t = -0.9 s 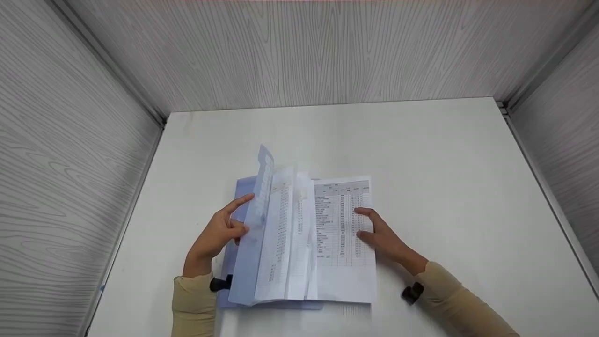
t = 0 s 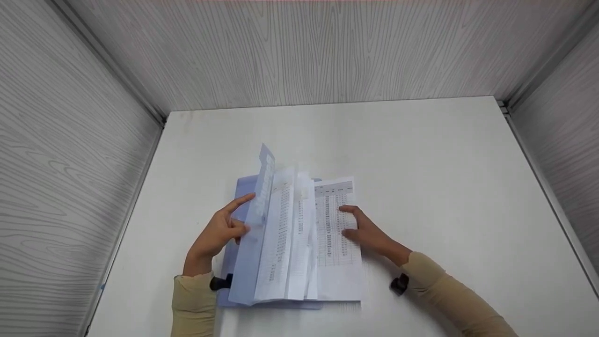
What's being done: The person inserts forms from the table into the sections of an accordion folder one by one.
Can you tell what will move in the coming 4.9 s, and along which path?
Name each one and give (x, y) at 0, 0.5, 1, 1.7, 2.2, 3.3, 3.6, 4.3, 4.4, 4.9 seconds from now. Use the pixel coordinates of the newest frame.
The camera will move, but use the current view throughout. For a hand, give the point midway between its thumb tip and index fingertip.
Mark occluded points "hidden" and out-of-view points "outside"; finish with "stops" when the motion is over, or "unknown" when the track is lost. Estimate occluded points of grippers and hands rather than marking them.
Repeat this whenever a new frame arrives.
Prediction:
white printed form: (335, 241) (329, 239) (326, 239) (324, 240) (322, 239) stops
left hand: (248, 209) (248, 209) (248, 209) (249, 208) (248, 209) (248, 210) (249, 209) (254, 210) (254, 210) (264, 213)
right hand: (336, 214) (324, 214) (323, 213) (327, 213) (320, 213) (312, 218) (312, 218) (319, 215) stops

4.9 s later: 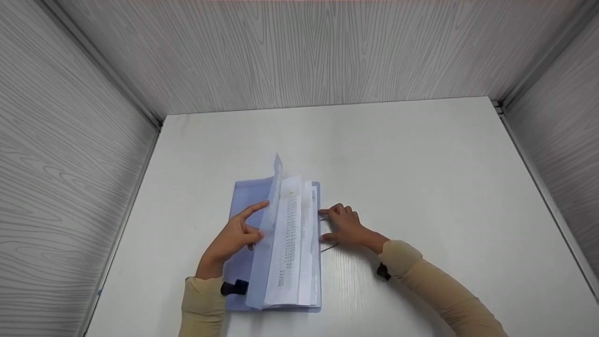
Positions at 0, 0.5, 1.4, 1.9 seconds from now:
left hand: (262, 216) (276, 219) (303, 229) (309, 234)

